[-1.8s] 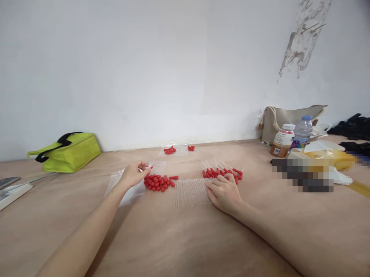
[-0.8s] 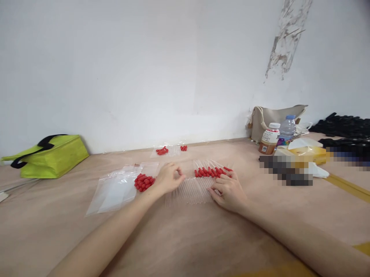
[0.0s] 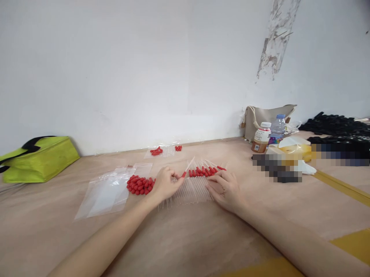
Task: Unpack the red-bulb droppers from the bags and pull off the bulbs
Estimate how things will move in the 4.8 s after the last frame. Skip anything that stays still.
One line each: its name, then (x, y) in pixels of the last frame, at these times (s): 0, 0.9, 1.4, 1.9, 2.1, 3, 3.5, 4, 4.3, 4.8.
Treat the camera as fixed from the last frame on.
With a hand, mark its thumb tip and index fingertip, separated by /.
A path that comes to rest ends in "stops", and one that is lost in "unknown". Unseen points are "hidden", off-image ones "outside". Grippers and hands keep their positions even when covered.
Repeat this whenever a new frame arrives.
red dropper bulb: (184, 175) (166, 212) (160, 206) (134, 184) (130, 178) hidden hidden hidden hidden hidden
clear dropper tube: (190, 165) (176, 210) (187, 189) (189, 186) (187, 192) hidden hidden hidden hidden hidden
red dropper bulb: hidden hidden hidden hidden hidden hidden (204, 170) (201, 162) (181, 197) (177, 207)
clear dropper tube: hidden hidden hidden hidden hidden hidden hidden (195, 156) (168, 198) (170, 208)
left hand: (182, 178)/(179, 182) (164, 214)/(167, 214) (155, 208)/(161, 204) (137, 185)/(136, 176) (133, 179)/(129, 175) (141, 171)/(137, 175) (151, 198)/(153, 198) (155, 200)/(156, 197) (158, 202)/(164, 190) (168, 208)/(170, 208)
right hand: (209, 185)/(208, 180) (180, 209)/(181, 211) (191, 191)/(188, 191) (189, 187)/(188, 187) (184, 196)/(186, 189) (206, 173)/(206, 174) (201, 168)/(208, 173) (203, 165)/(205, 171) (188, 196)/(188, 196) (179, 208)/(179, 206)

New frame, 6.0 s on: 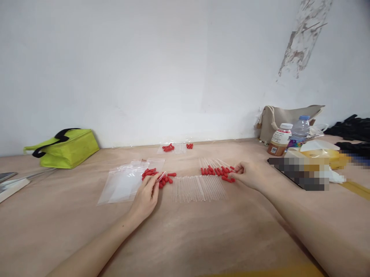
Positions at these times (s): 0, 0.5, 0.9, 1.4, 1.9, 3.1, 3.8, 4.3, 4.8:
clear dropper tube: (161, 176) (174, 186) hidden hidden hidden hidden hidden hidden hidden
red dropper bulb: hidden hidden hidden (237, 165) (204, 184) (196, 204) (230, 161) (230, 172) hidden
clear dropper tube: hidden hidden hidden hidden (190, 179) (188, 203) (176, 179) (178, 189) hidden
left hand: (158, 183)/(164, 175) (173, 184)/(177, 184) (183, 200)/(182, 184) (178, 201)/(180, 184) (175, 190)/(180, 178) (181, 200)/(182, 203) (173, 184)/(180, 178) (184, 197)/(187, 188) (183, 205)/(187, 191)
right hand: (231, 173)/(235, 174) (225, 173)/(228, 178) (237, 165)/(236, 168) (231, 167)/(235, 171) (203, 184)/(202, 184) (200, 203)/(201, 205) (231, 163)/(233, 162) (228, 174)/(230, 174) (251, 162)/(249, 162)

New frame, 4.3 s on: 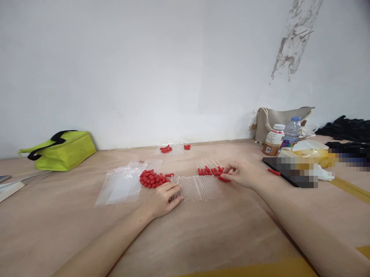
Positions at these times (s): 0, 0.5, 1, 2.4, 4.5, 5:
red-bulb dropper: hidden (246, 159) (245, 153) (171, 189) hidden hidden
left hand: (181, 197)/(184, 188) (180, 205)/(184, 190) (178, 197)/(182, 184) (164, 192)/(169, 189) (172, 192)/(174, 186) (195, 203)/(197, 193)
right hand: (224, 174)/(226, 174) (246, 162)/(244, 162) (246, 157)/(247, 156) (206, 186)/(204, 188) (229, 167)/(232, 169) (227, 168)/(230, 175)

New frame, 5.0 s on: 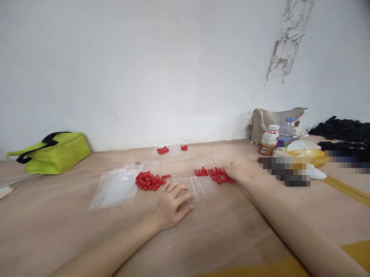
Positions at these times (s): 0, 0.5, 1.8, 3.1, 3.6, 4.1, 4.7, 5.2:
red dropper bulb: hidden hidden (191, 206) (226, 175) (227, 178) hidden hidden hidden
clear dropper tube: hidden hidden (184, 206) (166, 179) (172, 189) hidden hidden hidden
red dropper bulb: hidden hidden hidden hidden hidden hidden (224, 165) (193, 197)
left hand: (191, 205)/(193, 195) (217, 207)/(217, 194) (178, 208)/(181, 207) (159, 188)/(165, 179) (172, 190)/(174, 187) (173, 193)/(174, 188) (168, 187)/(171, 186) (177, 201)/(181, 193)

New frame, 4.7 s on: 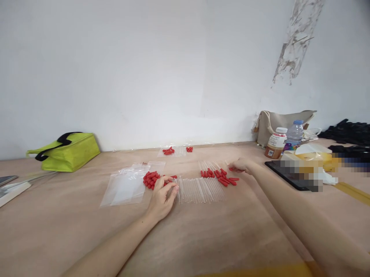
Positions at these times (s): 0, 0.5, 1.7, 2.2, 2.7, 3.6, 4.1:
red dropper bulb: (231, 167) (201, 198) (213, 192) (237, 165) (233, 173) hidden hidden
clear dropper tube: hidden (191, 198) (184, 195) (173, 181) (178, 189) hidden hidden
red dropper bulb: hidden hidden hidden hidden hidden (226, 170) (218, 165)
left hand: (176, 187)/(179, 186) (185, 201)/(189, 193) (176, 198)/(180, 196) (169, 185)/(173, 185) (180, 193)/(180, 188) (169, 183)/(170, 180) (170, 187)/(171, 184)
right hand: (226, 167)/(230, 169) (206, 198)/(201, 197) (218, 193)/(213, 192) (237, 169)/(236, 166) (237, 175)/(235, 175) (226, 168)/(230, 172) (220, 166)/(224, 171)

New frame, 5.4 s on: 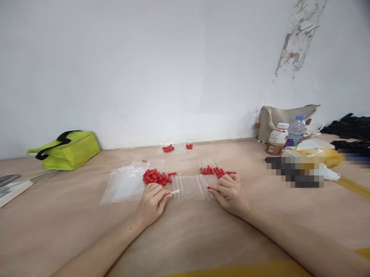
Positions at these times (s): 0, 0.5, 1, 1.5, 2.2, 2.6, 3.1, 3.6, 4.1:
red dropper bulb: (210, 188) (231, 160) (227, 167) hidden hidden hidden hidden hidden hidden
clear dropper tube: (175, 192) (181, 174) (188, 183) hidden hidden hidden hidden hidden hidden
red dropper bulb: hidden hidden hidden hidden (209, 164) (199, 191) (199, 195) (204, 174) (229, 162)
clear dropper tube: hidden hidden hidden hidden (197, 157) (187, 191) (186, 195) (152, 168) (179, 174)
left hand: (173, 196)/(176, 197) (178, 178)/(184, 176) (190, 188)/(190, 187) (180, 180)/(182, 179) (169, 182)/(171, 175) (183, 196)/(185, 188) (174, 194)/(176, 196) (149, 176)/(153, 171) (175, 180)/(179, 183)
right hand: (208, 190)/(206, 190) (233, 160)/(234, 159) (229, 167)/(229, 168) (224, 164)/(225, 167) (208, 165)/(211, 168) (199, 191)/(201, 193) (203, 193)/(204, 195) (207, 177)/(202, 172) (229, 164)/(228, 162)

